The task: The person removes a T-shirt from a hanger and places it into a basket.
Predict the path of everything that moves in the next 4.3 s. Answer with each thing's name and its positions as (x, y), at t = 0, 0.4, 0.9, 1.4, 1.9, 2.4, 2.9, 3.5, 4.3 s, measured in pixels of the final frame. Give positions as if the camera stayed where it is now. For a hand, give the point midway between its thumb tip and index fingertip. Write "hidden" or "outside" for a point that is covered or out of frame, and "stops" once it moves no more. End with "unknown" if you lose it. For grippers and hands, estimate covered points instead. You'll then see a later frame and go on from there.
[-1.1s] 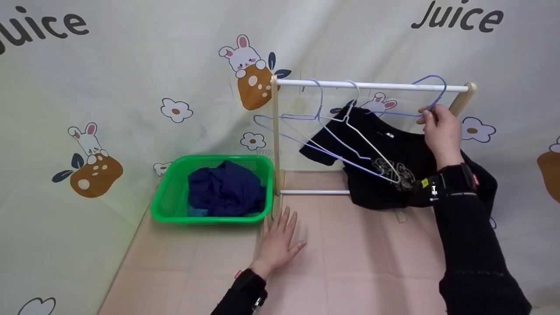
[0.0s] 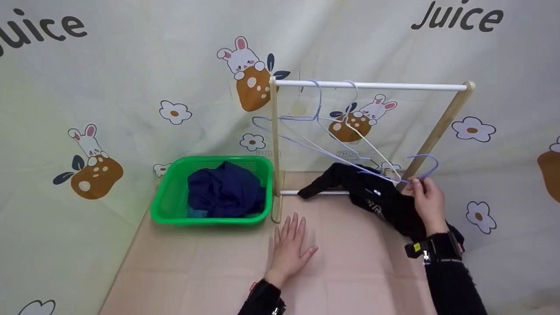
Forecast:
black T-shirt: (385, 199) (376, 203) (360, 206) (346, 205) (344, 205) (344, 210) (339, 215) (339, 218) (344, 218)
blue wire hanger: (398, 188) (389, 206) (361, 219) (351, 222) (355, 215) (346, 213) (343, 202) (349, 180) (421, 143)
left hand: (307, 236) (308, 235) (312, 222) (304, 223) (285, 210) (283, 212) (295, 226) (294, 242) (295, 235)
right hand: (410, 182) (400, 202) (370, 218) (361, 219) (374, 213) (371, 211) (364, 198) (369, 184) (450, 142)

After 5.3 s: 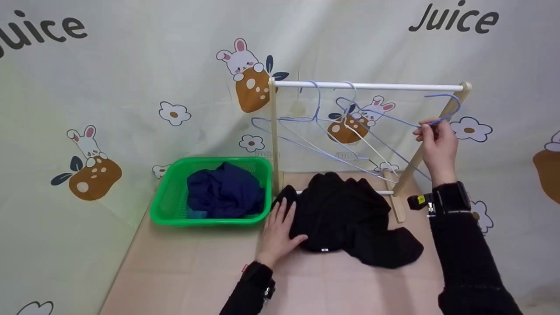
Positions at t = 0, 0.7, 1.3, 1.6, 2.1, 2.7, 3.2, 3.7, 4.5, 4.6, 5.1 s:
black T-shirt: (343, 219) (343, 219) (343, 219) (343, 219) (343, 218) (345, 220) (327, 214) (266, 178) (216, 171) (214, 177) (221, 189)
left hand: (297, 222) (305, 224) (309, 234) (306, 237) (302, 242) (296, 226) (285, 192) (234, 150) (172, 128) (182, 138) (235, 203)
right hand: (420, 126) (399, 117) (404, 129) (402, 144) (401, 167) (387, 197) (387, 206) (391, 210) (393, 216) stops

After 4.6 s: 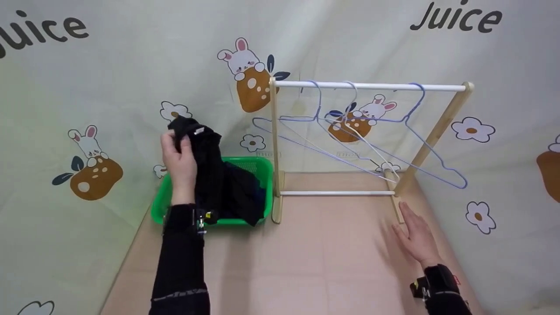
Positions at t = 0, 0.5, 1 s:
black T-shirt: (214, 177) (221, 189) (219, 189)
left hand: (182, 138) (236, 202) (243, 209)

